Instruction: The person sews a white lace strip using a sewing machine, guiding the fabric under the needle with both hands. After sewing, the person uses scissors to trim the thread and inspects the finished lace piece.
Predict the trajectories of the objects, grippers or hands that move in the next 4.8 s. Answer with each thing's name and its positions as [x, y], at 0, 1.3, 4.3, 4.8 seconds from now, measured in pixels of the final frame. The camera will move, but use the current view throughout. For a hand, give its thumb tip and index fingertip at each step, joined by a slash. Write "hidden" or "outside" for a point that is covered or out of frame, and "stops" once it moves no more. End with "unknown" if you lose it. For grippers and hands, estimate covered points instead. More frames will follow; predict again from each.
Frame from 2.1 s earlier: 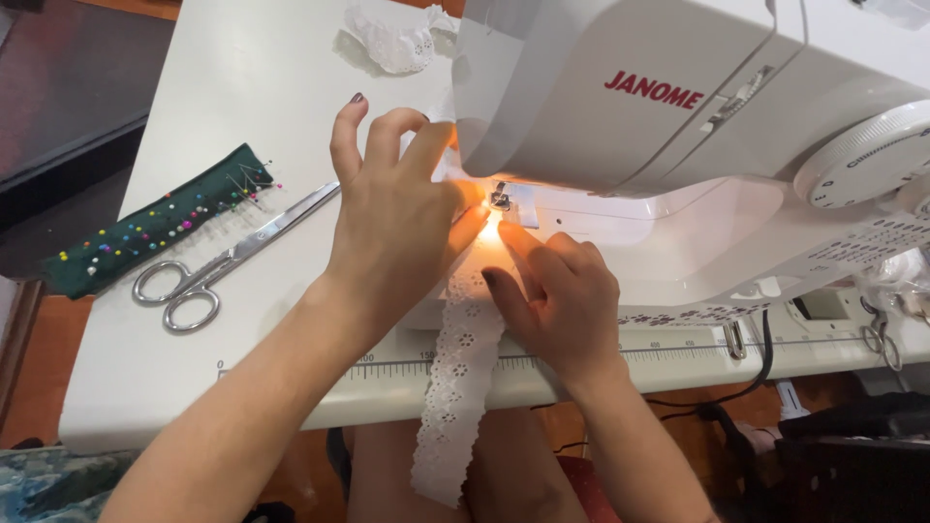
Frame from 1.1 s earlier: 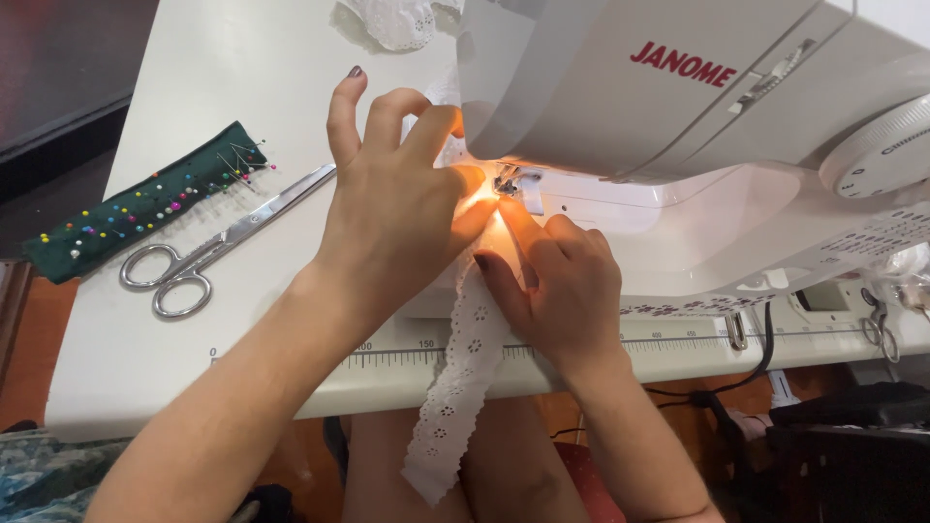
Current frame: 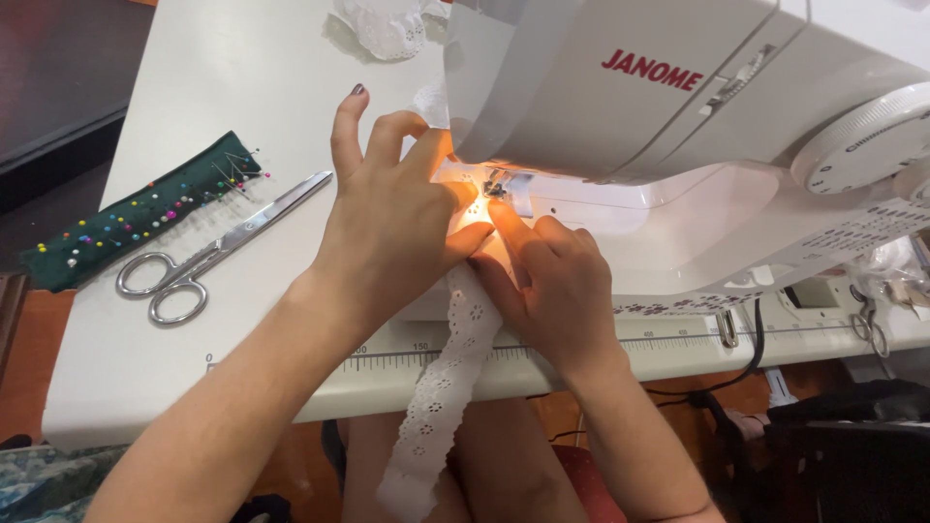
white eyelet lace strip: [468, 291] [455, 288] [462, 312] [477, 290]
left hand: [481, 213]/[434, 224] [463, 204]/[434, 224] [482, 279]/[463, 193] [479, 333]/[481, 249]
right hand: [480, 256]/[495, 211] [489, 258]/[497, 226] [895, 332]/[866, 328] [505, 319]/[533, 282]

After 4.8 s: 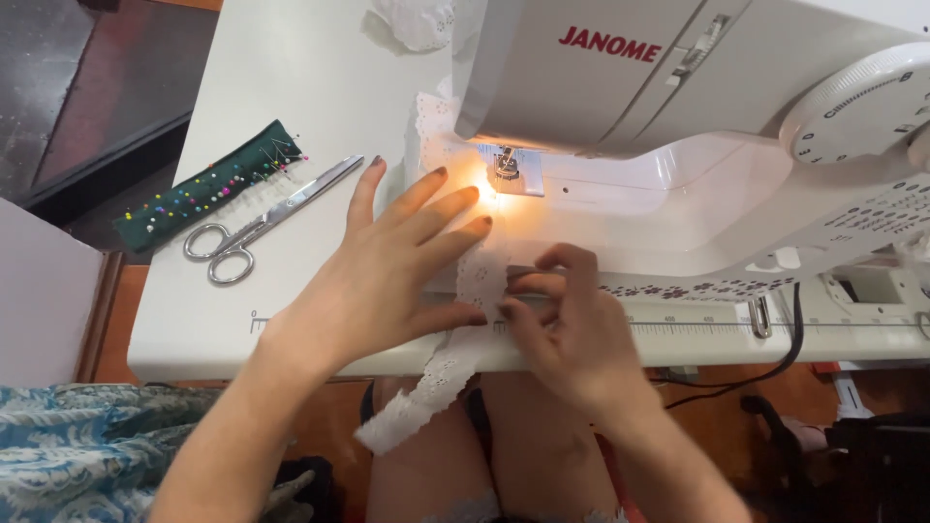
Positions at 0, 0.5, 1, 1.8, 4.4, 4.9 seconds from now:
white eyelet lace strip: [480, 273] [491, 288] [494, 294] [483, 295] [480, 281] [483, 285]
left hand: [481, 315]/[484, 234] [493, 219]/[477, 156] [503, 257]/[470, 186] [501, 252]/[459, 173] [487, 234]/[460, 166] [501, 238]/[460, 169]
right hand: [510, 303]/[542, 269] [516, 322]/[543, 302] [520, 360]/[540, 333] [596, 139]/[575, 163] unknown

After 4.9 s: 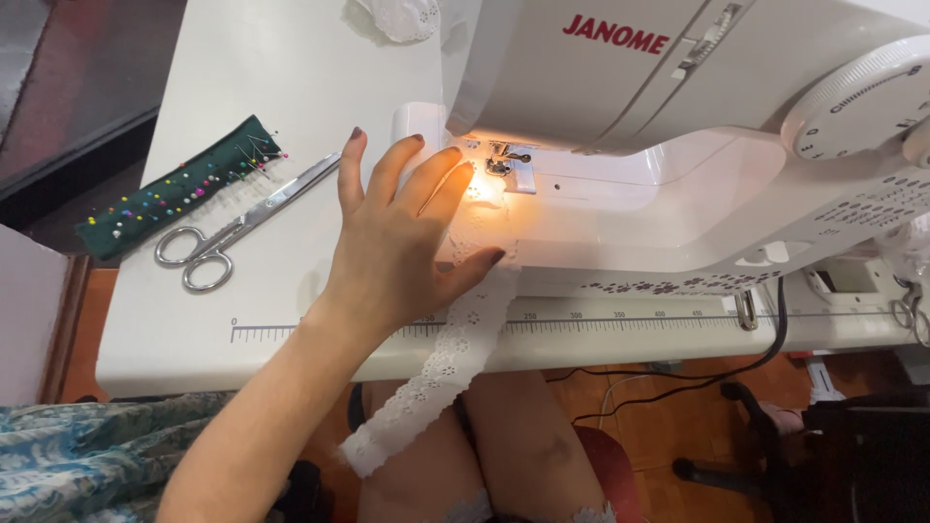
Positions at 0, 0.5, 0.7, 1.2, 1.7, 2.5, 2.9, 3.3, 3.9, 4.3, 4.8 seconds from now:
white eyelet lace strip: [484, 298] [470, 304] [474, 302] [478, 304] [483, 297] [472, 282] [473, 285] [467, 274] [461, 274] [451, 275] [454, 280]
left hand: [501, 247]/[458, 177] [488, 230]/[476, 190] [495, 226]/[476, 188] [491, 229]/[483, 179] [482, 220]/[473, 190] [439, 209]/[472, 167] [468, 190]/[463, 189] [436, 187]/[456, 185] [455, 185]/[457, 185] [451, 167]/[443, 206] [473, 173]/[452, 196]

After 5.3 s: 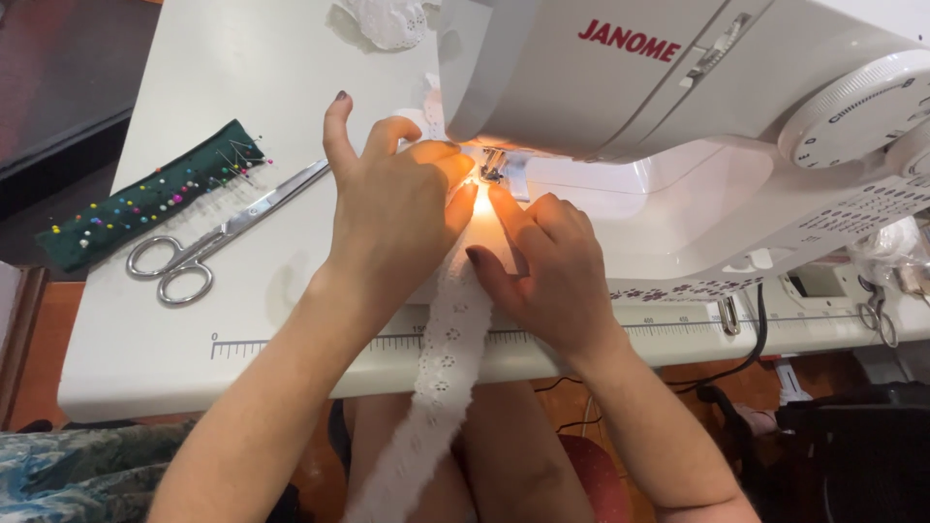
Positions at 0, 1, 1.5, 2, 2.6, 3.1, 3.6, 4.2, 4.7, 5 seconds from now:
white eyelet lace strip: [461, 298] [466, 293] [452, 289] [450, 289] [470, 292] [471, 282] [468, 270] [455, 266] stops
left hand: [463, 182]/[422, 229] [478, 175]/[462, 182] [463, 182]/[465, 182] [471, 176]/[464, 182] [478, 171]/[451, 173] [461, 167]/[438, 207] [464, 170]/[449, 197] [443, 158]/[443, 198] [456, 168]/[445, 201] [439, 173]/[448, 200]
right hand: [476, 252]/[493, 200] [477, 248]/[492, 199] [472, 249]/[492, 196] [473, 243]/[491, 209] [489, 240]/[494, 215] [494, 240]/[498, 210] [491, 243]/[493, 213] [490, 242]/[490, 213] [484, 239]/[491, 211] [479, 236]/[494, 201]

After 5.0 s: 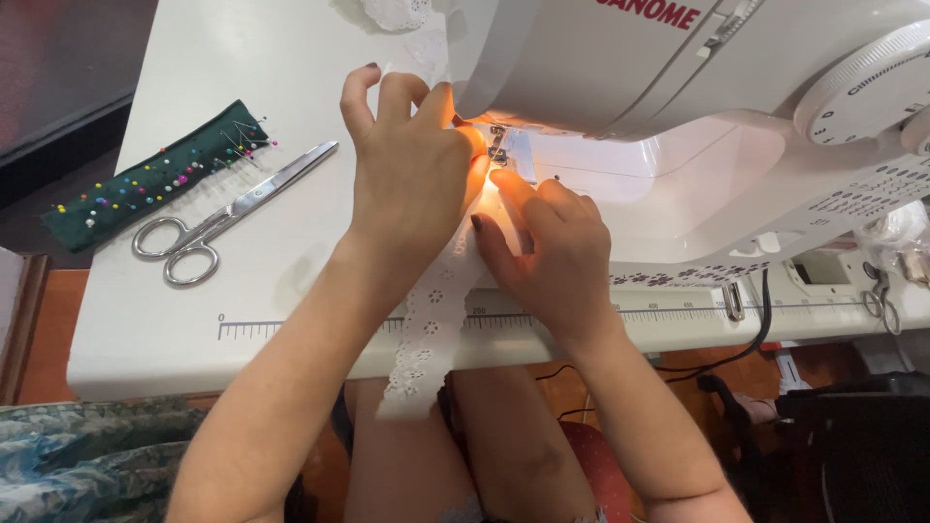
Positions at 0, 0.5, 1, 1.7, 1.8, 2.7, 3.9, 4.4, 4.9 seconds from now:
white eyelet lace strip: [458, 254] [478, 241] [477, 224] [479, 221] [488, 216] [470, 217] [473, 217] [478, 220] [479, 207]
left hand: [441, 153]/[452, 180] [436, 162]/[450, 186] [420, 153]/[446, 182] [467, 160]/[433, 195] [452, 147]/[427, 187] [459, 150]/[449, 175] [473, 151]/[440, 194] [478, 169]/[444, 203] [437, 158]/[445, 193]
right hand: [483, 217]/[498, 182] [498, 219]/[506, 190] [489, 227]/[499, 199] [502, 222]/[500, 205] [524, 217]/[513, 214] [512, 218]/[498, 182] [494, 223]/[508, 218] [500, 216]/[504, 182] [491, 223]/[495, 186]

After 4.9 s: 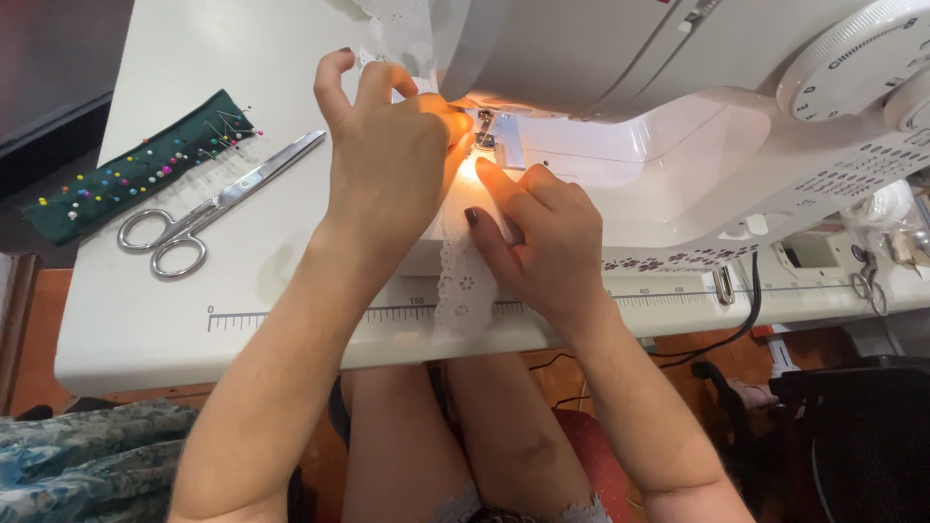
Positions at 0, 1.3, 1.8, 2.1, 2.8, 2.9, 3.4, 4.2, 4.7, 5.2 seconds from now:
white eyelet lace strip: [465, 192] [456, 181] [461, 195] [467, 191] [465, 191] [466, 184] [468, 178] [472, 168] [469, 165] [462, 149]
left hand: [422, 143]/[431, 179] [447, 126]/[429, 161] [436, 137]/[430, 179] [432, 130]/[432, 173] [405, 134]/[426, 172] [411, 136]/[428, 172] [437, 121]/[421, 169] [408, 141]/[424, 169] [452, 120]/[424, 162] [416, 114]/[447, 108]

